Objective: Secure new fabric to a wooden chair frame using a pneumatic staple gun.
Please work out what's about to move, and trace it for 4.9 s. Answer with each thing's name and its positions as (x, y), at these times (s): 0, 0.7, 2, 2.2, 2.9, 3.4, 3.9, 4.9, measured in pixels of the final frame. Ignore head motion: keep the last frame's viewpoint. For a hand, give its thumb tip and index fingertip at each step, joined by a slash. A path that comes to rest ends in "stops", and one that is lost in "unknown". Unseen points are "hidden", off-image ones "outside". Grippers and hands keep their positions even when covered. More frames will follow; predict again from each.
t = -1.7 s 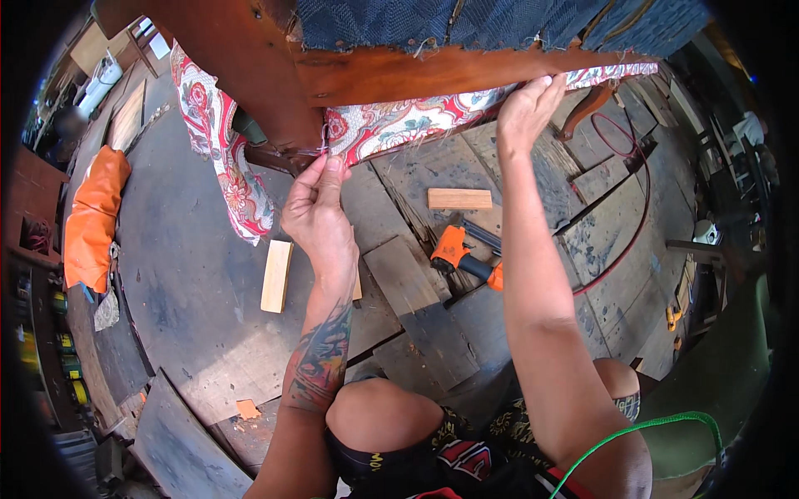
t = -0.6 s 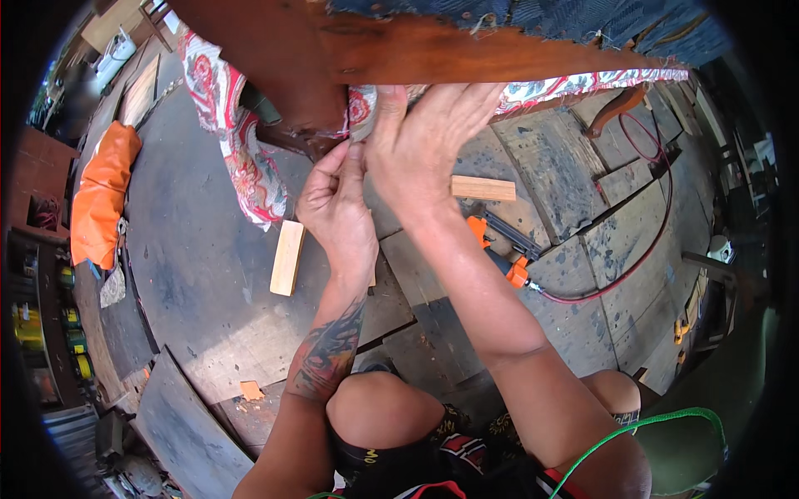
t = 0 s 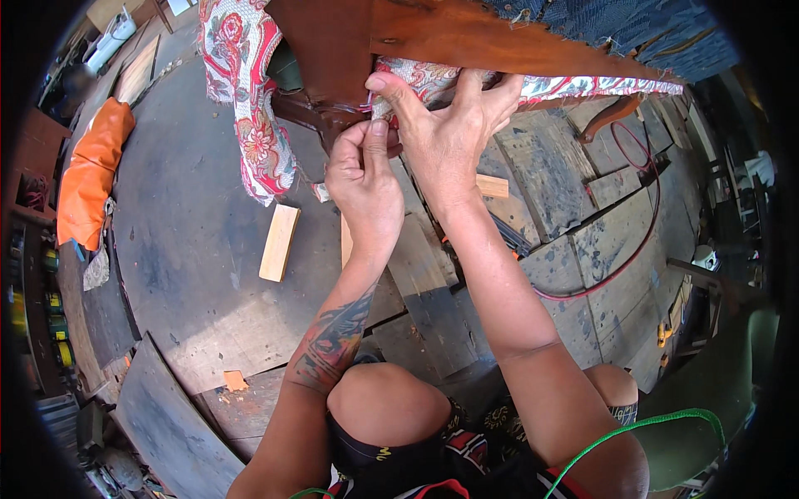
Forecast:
orange pneumatic staple gun: (509, 238) (509, 238) (509, 238) (509, 238) (509, 238) (509, 238) (509, 238) (477, 225)
red and white floral fabric: (418, 81) (414, 89) (415, 90) (412, 90) (415, 89) (423, 88) (446, 92) (442, 85)
left hand: (378, 125)/(383, 124) (371, 118)/(378, 123) (358, 118)/(367, 134) (364, 122)/(365, 138) (364, 120)/(358, 144) (368, 116)/(316, 124) (373, 117)/(328, 129) (387, 114)/(339, 132)
right hand: (366, 91)/(459, 41) (391, 98)/(475, 56) (365, 117)/(493, 54) unknown

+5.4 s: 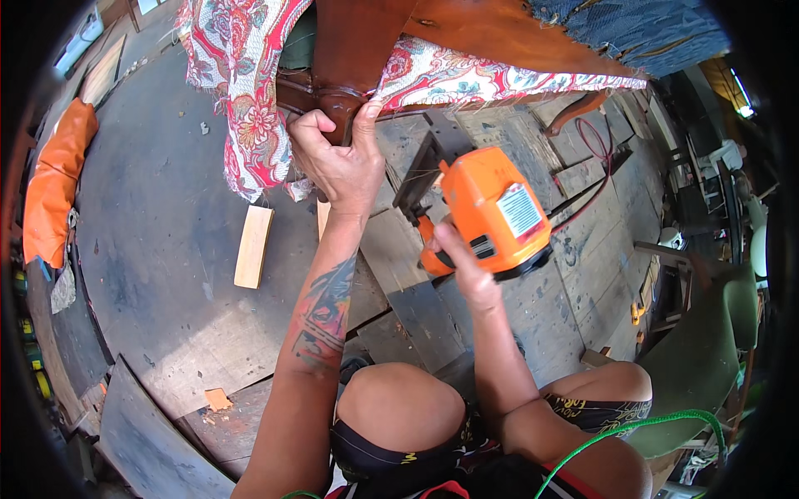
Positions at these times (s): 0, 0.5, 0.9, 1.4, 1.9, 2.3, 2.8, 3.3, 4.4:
orange pneumatic staple gun: (484, 210) (427, 182) (412, 175) (394, 192) (446, 230) (490, 228) (509, 226) (518, 226) (541, 227)
red and white floral fabric: (437, 75) (432, 76) (429, 77) (431, 78) (426, 82) (423, 83) (434, 82) (423, 82) (420, 72)
left hand: (373, 106)/(329, 125) (374, 108)/(326, 127) (371, 112)/(324, 130) (366, 115)/(326, 128) (365, 113)/(321, 128) (357, 113)/(316, 120) (371, 103)/(335, 102) (347, 105)/(334, 110) (345, 117)/(396, 104)
right hand: (431, 237)/(436, 220) (398, 231)/(383, 209) (392, 233)/(377, 206) (366, 237)/(366, 203) (391, 253)/(394, 237) (411, 252)/(409, 237) (414, 252)/(411, 229) (420, 248)/(420, 228) (394, 238)/(422, 208)

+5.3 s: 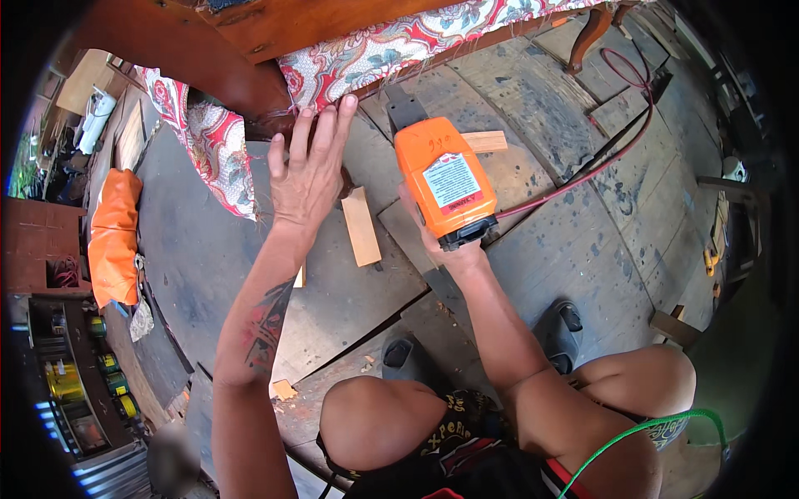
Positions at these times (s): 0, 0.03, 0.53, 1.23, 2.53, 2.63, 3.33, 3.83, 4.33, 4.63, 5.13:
orange pneumatic staple gun: (442, 177) (444, 178) (432, 172) (404, 167) (405, 171) (408, 172) (405, 167) (402, 178) (384, 177) (398, 176) (551, 152)
red and white floral fabric: (362, 57) (361, 58) (357, 55) (356, 56) (347, 59) (354, 58) (354, 58) (354, 59) (359, 59) (367, 58) (382, 55)
left hand: (322, 141)/(353, 98) (322, 142)/(353, 100) (329, 135)/(348, 89) (332, 138)/(339, 96) (343, 133)/(336, 94) (344, 132)/(338, 94) (339, 135)/(339, 94) (337, 149)/(316, 109) (339, 143)/(321, 105) (335, 147)/(322, 108) (369, 123)/(340, 77)
right hand: (414, 209)/(406, 184) (413, 209)/(405, 183) (410, 201)/(398, 178) (388, 199)/(385, 179) (372, 204)/(384, 158) (370, 206)/(384, 159) (381, 200)/(383, 166) (377, 210)/(384, 171) (360, 212)/(374, 167) (369, 213)/(383, 169) (525, 154)/(532, 159)

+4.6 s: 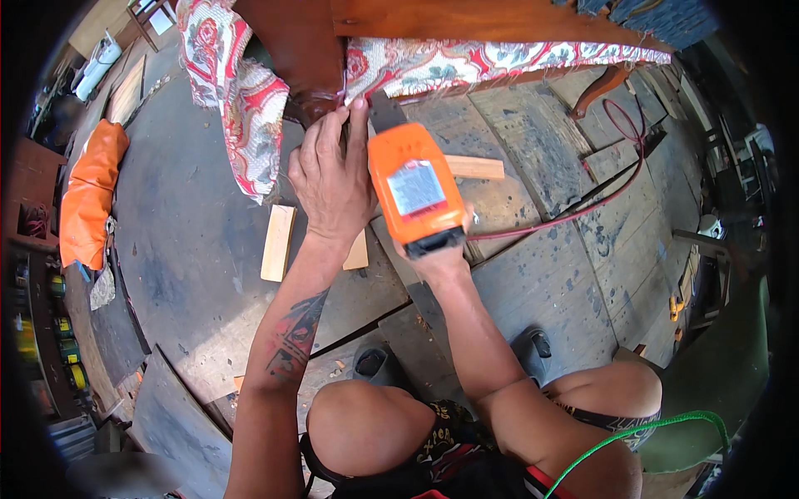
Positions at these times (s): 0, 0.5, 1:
orange pneumatic staple gun: (415, 187) (549, 189) (559, 210)
left hand: (356, 145)/(357, 103) (394, 129)/(385, 77) (431, 137)/(461, 92)
right hand: (378, 218)/(402, 177) (525, 187)/(529, 193) (538, 209)/(560, 221)

